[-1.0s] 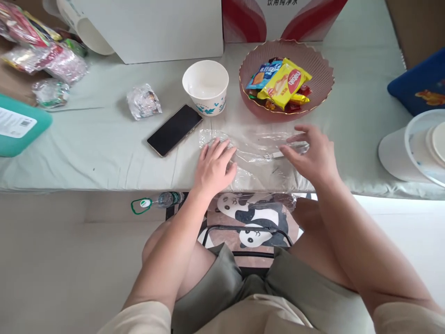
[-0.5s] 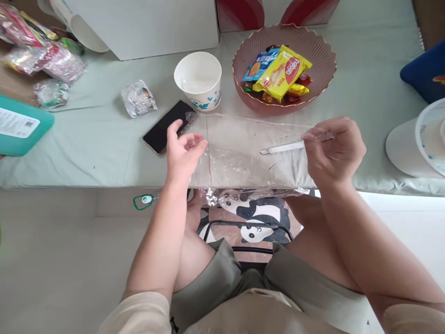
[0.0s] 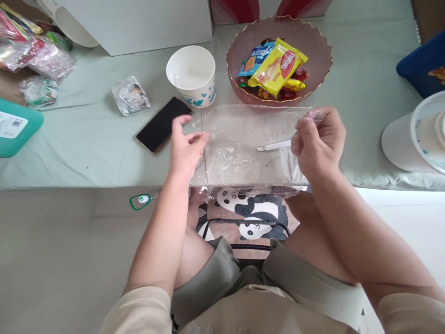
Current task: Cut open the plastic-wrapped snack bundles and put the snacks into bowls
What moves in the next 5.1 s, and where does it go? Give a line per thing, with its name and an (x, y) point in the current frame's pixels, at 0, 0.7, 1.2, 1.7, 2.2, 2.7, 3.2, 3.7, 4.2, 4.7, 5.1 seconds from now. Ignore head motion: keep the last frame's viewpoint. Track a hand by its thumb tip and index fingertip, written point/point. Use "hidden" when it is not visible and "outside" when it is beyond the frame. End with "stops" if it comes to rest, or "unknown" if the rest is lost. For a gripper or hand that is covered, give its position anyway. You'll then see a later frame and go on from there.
clear plastic wrap sheet: (250, 148) (248, 146) (243, 147) (232, 148) (221, 153) (222, 153) (217, 155) (217, 157) (218, 150) (223, 161) (220, 158)
left hand: (208, 133)/(194, 123) (188, 125)/(182, 127) (180, 121)/(175, 126) (161, 130)/(159, 127) (144, 135)/(140, 130) (148, 131)/(144, 128) (140, 133)/(136, 129) (137, 133)/(132, 130) (136, 136)/(131, 131) (139, 137)/(133, 131) (153, 129)/(150, 128)
right hand: (304, 117)/(304, 123) (324, 105)/(300, 116) (302, 114)/(298, 119) (276, 161)/(286, 127) (272, 184)/(265, 150) (272, 155)/(272, 146) (265, 171)/(274, 165) (273, 182)/(279, 177) (280, 149)/(287, 148) (295, 148)/(296, 146) (257, 155)/(262, 139)

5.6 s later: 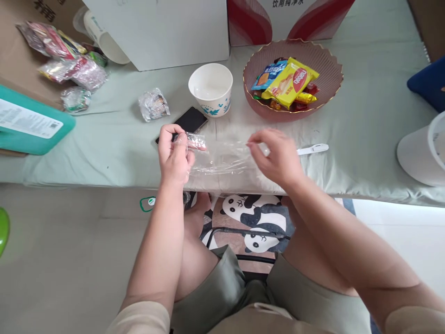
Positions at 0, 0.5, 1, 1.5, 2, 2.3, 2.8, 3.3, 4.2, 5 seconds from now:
clear plastic wrap sheet: (221, 158) (247, 146) (250, 147) (276, 153) (269, 157) (273, 170) (274, 159) (262, 156) (272, 174) (267, 159)
left hand: (187, 124)/(179, 133) (173, 120)/(170, 127) (175, 114)/(169, 123) (219, 156)/(206, 121) (223, 137)/(203, 114) (228, 136)/(207, 110) (221, 120)/(212, 115) (218, 122)/(204, 121) (232, 167)/(228, 154) (223, 143)/(211, 131)
right hand: (249, 145)/(245, 150) (311, 153)/(309, 110) (307, 128)/(300, 133) (333, 121)/(334, 115) (341, 133)/(327, 140) (343, 169)/(341, 179) (335, 137)/(331, 126) (311, 152)/(326, 128) (327, 155)/(329, 155) (311, 148)/(311, 147)

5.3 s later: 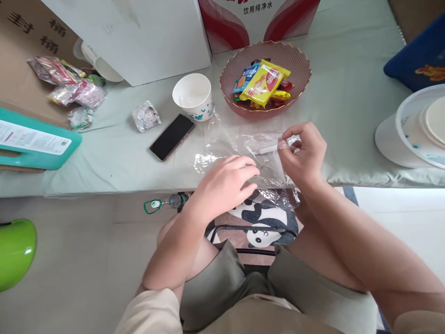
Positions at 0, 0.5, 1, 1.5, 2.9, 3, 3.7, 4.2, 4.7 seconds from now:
clear plastic wrap sheet: (247, 153) (242, 150) (238, 159) (222, 158) (220, 161) (223, 163) (224, 157) (220, 158) (223, 163)
left hand: (255, 184)/(258, 181) (241, 151)/(238, 156) (240, 158)/(232, 135) (209, 139)/(213, 139) (200, 138)/(208, 144) (199, 141)/(207, 144) (195, 136)/(198, 142) (188, 150)/(173, 140) (193, 154)/(190, 140)
right hand: (283, 143)/(282, 143) (293, 141)/(294, 145) (280, 151)/(280, 154) (250, 176)/(250, 180) (250, 169)/(249, 169) (260, 161)/(262, 164) (260, 170)/(263, 178) (259, 178)/(261, 183) (255, 185)/(258, 182)

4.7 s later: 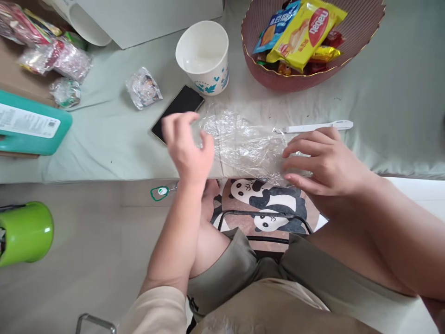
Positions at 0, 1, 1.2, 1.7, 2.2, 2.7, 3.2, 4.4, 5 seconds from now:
clear plastic wrap sheet: (242, 147) (253, 151) (251, 143) (256, 140) (262, 164) (261, 137) (264, 149) (249, 142) (257, 157)
left hand: (204, 136)/(201, 117) (245, 156)/(250, 128) (215, 134)/(214, 135) (241, 144)/(224, 120) (229, 151)/(231, 142) (244, 152)/(237, 137) (229, 158)/(220, 133) (216, 122)/(207, 112) (231, 136)/(227, 127)
right hand: (284, 174)/(284, 170) (271, 158)/(265, 144) (278, 144)/(279, 132) (300, 127)/(291, 106) (282, 139)/(265, 127) (290, 139)/(284, 116) (276, 158)/(285, 112) (276, 141)/(283, 116) (291, 133)/(290, 110)

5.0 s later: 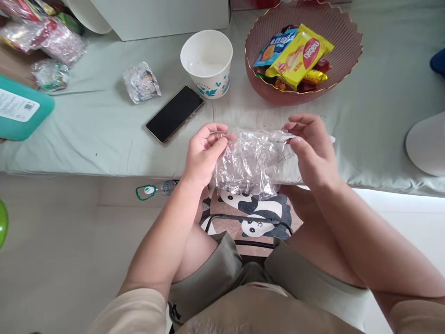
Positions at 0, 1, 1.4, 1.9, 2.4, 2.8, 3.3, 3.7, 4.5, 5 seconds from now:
clear plastic wrap sheet: (252, 161) (253, 161) (256, 157) (264, 153) (260, 160) (254, 149) (260, 137) (269, 134) (260, 150) (257, 161)
left hand: (228, 140)/(225, 131) (239, 140)/(230, 136) (235, 133)/(225, 134) (261, 158)/(241, 125) (255, 160)/(248, 167) (239, 148)/(235, 156) (244, 141)/(243, 134) (227, 131)/(219, 113) (245, 147)/(240, 150) (228, 136)/(229, 146)
right hand: (283, 142)/(283, 121) (273, 148)/(283, 128) (280, 145)/(287, 123) (289, 135)/(282, 117) (279, 147)/(281, 114) (272, 149)/(284, 115) (267, 153)/(276, 123) (281, 141)/(287, 110) (261, 157)/(258, 156) (286, 146)/(269, 160)

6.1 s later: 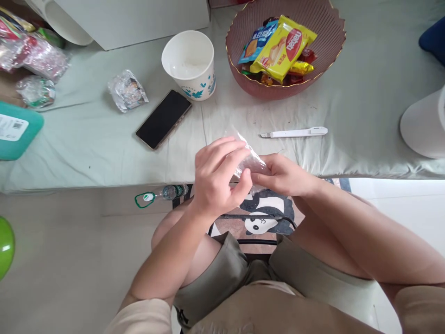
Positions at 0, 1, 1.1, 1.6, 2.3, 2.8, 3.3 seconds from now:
clear plastic wrap sheet: (248, 160) (235, 126) (207, 79) hidden hidden hidden hidden
small plastic-wrapped snack bundle: (127, 91) (127, 91) (127, 91) (127, 91) (97, 81) (254, 165) (255, 144)
left hand: (243, 169)/(250, 153) (216, 147)/(215, 137) (203, 140)/(204, 137) (164, 146)/(167, 153) (137, 129)/(137, 136) (252, 171)/(246, 155) (257, 153)/(246, 133)
right hand: (248, 181)/(257, 182) (236, 131)/(243, 133) (217, 92)/(215, 88) (184, 87)/(189, 85) (116, 95)/(78, 66) (275, 166)/(276, 141) (297, 141)/(288, 132)

